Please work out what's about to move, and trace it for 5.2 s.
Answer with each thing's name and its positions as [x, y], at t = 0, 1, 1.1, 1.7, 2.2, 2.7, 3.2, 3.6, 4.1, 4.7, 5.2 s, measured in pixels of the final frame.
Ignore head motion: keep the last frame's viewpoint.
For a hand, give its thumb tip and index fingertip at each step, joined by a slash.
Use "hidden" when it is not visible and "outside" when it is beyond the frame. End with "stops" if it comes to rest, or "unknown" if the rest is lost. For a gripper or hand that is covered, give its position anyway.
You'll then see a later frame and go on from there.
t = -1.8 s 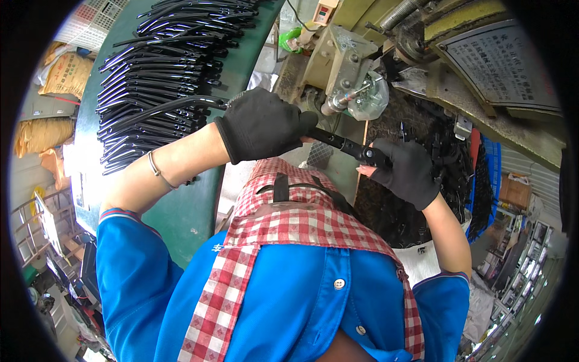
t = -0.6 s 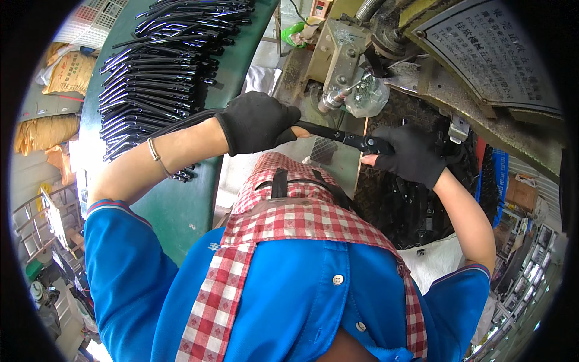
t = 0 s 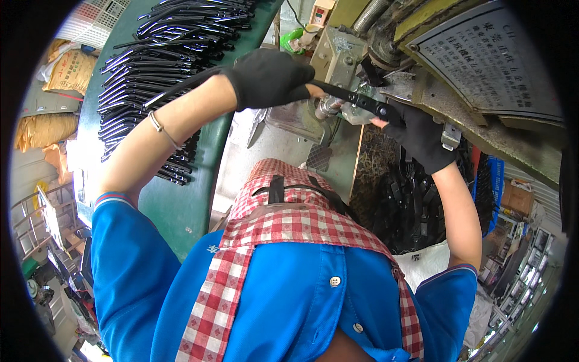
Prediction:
long bent black metal arm: [258, 76] [263, 65] [261, 62] [266, 58] [270, 59] [162, 147] [136, 217] [147, 212] stops
short black hinge bracket: [389, 114] [380, 112] [382, 110] [388, 120] [384, 116] [318, 126] [202, 226] stops
long bent black metal arm: hidden hidden hidden hidden hidden hidden hidden hidden [141, 131] [239, 121] [236, 114]
short black hinge bracket: hidden hidden hidden hidden hidden hidden hidden hidden [416, 134] [373, 146] [374, 145]
left hand: [316, 98]/[297, 82] [310, 85]/[309, 71] [310, 83]/[309, 70] [310, 83]/[311, 73] [313, 86]/[319, 73] [229, 139]/[236, 129] [157, 187]/[156, 175] [151, 178]/[152, 169] [146, 132]/[149, 117] [288, 129]/[286, 113] [290, 134]/[277, 120]
right hand: [373, 123]/[383, 106] [363, 117]/[373, 104] [365, 117]/[376, 104] [371, 120]/[384, 111] [356, 111]/[361, 107] [356, 103]/[360, 101] [379, 85]/[379, 84] [365, 106]/[367, 101] [410, 136]/[416, 133] [366, 163]/[365, 140] [349, 162]/[363, 147]

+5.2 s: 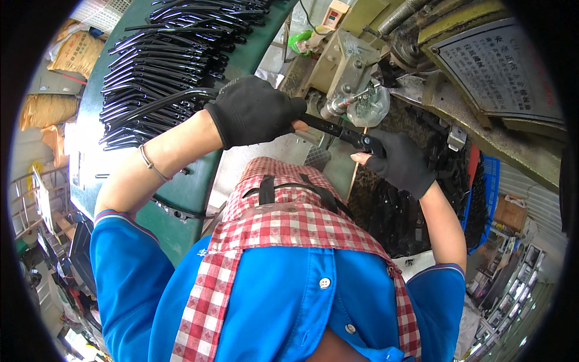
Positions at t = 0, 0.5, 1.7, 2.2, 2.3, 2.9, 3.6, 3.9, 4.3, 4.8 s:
long bent black metal arm: [249, 101] [266, 98] [283, 49] [281, 53] [281, 52] [154, 118] [132, 185] [152, 187] stops
short black hinge bracket: [376, 148] [383, 131] [389, 116] [389, 123] [389, 122] [320, 122] [203, 212] stops
left hand: [299, 128]/[287, 113] [315, 116]/[302, 102] [322, 80]/[322, 72] [316, 82]/[319, 72] [317, 81]/[321, 70] [220, 120]/[224, 113] [156, 169]/[153, 158] [159, 169]/[160, 158] stops
right hand: [355, 160]/[368, 147] [367, 135]/[384, 121] [368, 118]/[384, 108] [337, 146]/[341, 141] [355, 129]/[356, 126] [360, 105]/[365, 106] [375, 100]/[375, 101] [374, 91]/[374, 89] [370, 90]/[371, 87] [365, 111]/[361, 98]

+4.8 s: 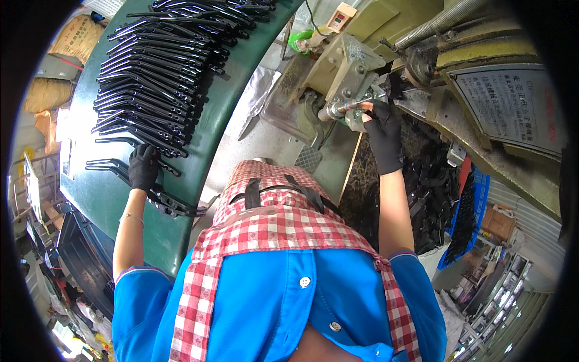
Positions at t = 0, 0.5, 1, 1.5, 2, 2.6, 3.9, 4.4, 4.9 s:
long bent black metal arm: [141, 148] [141, 148] [141, 148] [142, 150] [134, 146] [257, 108] [285, 75] [287, 57] [292, 50]
short black hinge bracket: hidden hidden hidden hidden hidden [381, 154] [398, 129] [388, 118] [384, 129]
left hand: [151, 161]/[152, 150] [153, 160]/[154, 150] [153, 158]/[153, 150] [154, 157]/[153, 149] [142, 149]/[142, 140] [301, 127]/[295, 113] [328, 102]/[318, 86] [328, 91]/[320, 77] [322, 81]/[326, 72]
right hand: [364, 117]/[362, 104] [362, 115]/[359, 97] [363, 115]/[363, 102] [368, 100]/[375, 95] [394, 155]/[407, 151] [370, 158]/[379, 146] [375, 129]/[386, 115] [366, 123]/[376, 115] [370, 131]/[382, 124]

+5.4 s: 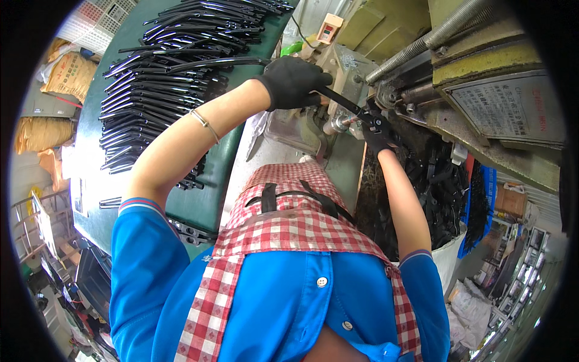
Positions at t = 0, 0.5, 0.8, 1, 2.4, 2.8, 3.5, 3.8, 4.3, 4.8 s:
long bent black metal arm: [285, 71] [214, 123] [152, 192] [154, 207] hidden hidden [156, 208] stops
short black hinge bracket: [385, 129] [351, 136] [222, 213] [216, 229] stops
long bent black metal arm: hidden hidden hidden hidden [255, 128] [259, 114] [281, 83] stops
short black hinge bracket: hidden hidden hidden hidden [388, 157] [386, 164] [395, 122] [385, 128] [393, 132] [394, 131]
left hand: [318, 99]/[324, 84] [262, 133]/[273, 123] [162, 193]/[166, 189] [163, 199]/[158, 196] [296, 144]/[276, 131] [307, 141]/[286, 126] [327, 103]/[310, 90] [324, 104]/[309, 92] [313, 98]/[316, 90] [327, 104]/[337, 89]
right hand: [357, 119]/[362, 115] [360, 116]/[364, 115] [363, 112]/[367, 114] [380, 104]/[379, 104] [400, 155]/[392, 149] [381, 150]/[381, 157] [392, 116]/[399, 103] [380, 117]/[385, 107] [349, 160]/[351, 157] [357, 117]/[361, 116]

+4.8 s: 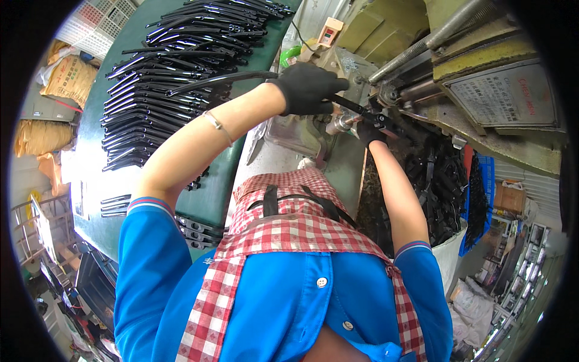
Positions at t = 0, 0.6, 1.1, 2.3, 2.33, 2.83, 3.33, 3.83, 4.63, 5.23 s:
long bent black metal arm: [285, 81] [149, 176] [158, 204] stops
short black hinge bracket: [394, 129] [230, 190] hidden hidden hidden hidden hidden hidden hidden [222, 221]
long bent black metal arm: hidden hidden [153, 181] [291, 125] [291, 124] [296, 119] [306, 75] [300, 74] [293, 80] [153, 193]
short black hinge bracket: hidden hidden hidden [384, 159] [386, 160] [380, 147] [388, 121] [385, 127] [387, 119] [231, 205]
left hand: [331, 105]/[340, 91] [165, 179]/[169, 178] [155, 189]/[159, 173] [324, 146]/[310, 130] [323, 146]/[310, 131] [327, 139]/[310, 126] [341, 103]/[331, 88] [336, 100]/[333, 89] [338, 105]/[347, 92] [163, 191]/[168, 189]
right hand: [357, 119]/[361, 118] [388, 108]/[389, 107] [372, 108]/[367, 104] [394, 158]/[390, 160] [392, 158]/[390, 160] [382, 143]/[389, 145] [392, 117]/[395, 104] [385, 113]/[386, 118] [364, 127]/[365, 123] [362, 116]/[366, 116]

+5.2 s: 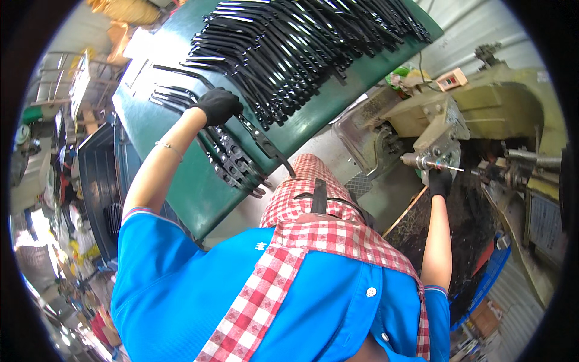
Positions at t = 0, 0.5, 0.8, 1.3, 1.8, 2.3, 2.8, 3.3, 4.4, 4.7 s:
long bent black metal arm: [226, 106] [231, 110] [230, 112] [239, 116] [239, 116] hidden hidden hidden hidden hidden
short black hinge bracket: [285, 164] [283, 159] [282, 161] [270, 163] [270, 163] hidden hidden hidden hidden hidden
long bent black metal arm: hidden hidden hidden hidden [298, 61] [390, 136] [388, 120] [406, 117] [403, 102] [402, 98]
short black hinge bracket: hidden hidden hidden hidden [429, 232] [459, 212] [443, 203] [458, 197] [463, 201] [463, 196]
left hand: [228, 112]/[234, 112] [254, 126]/[241, 104] [244, 125]/[240, 112] [224, 93]/[235, 83] [305, 69]/[323, 65] [415, 170]/[416, 156] [411, 162]/[410, 146] [427, 154]/[428, 140] [421, 137]/[423, 125] [422, 138]/[428, 125]
right hand: [432, 165]/[435, 168] [456, 167]/[452, 169] [469, 170]/[465, 169] [433, 190]/[437, 189] [436, 233]/[438, 229] [478, 226]/[476, 217] [453, 198]/[449, 197] [471, 194]/[466, 197] [434, 184]/[433, 185] [432, 169]/[439, 170]

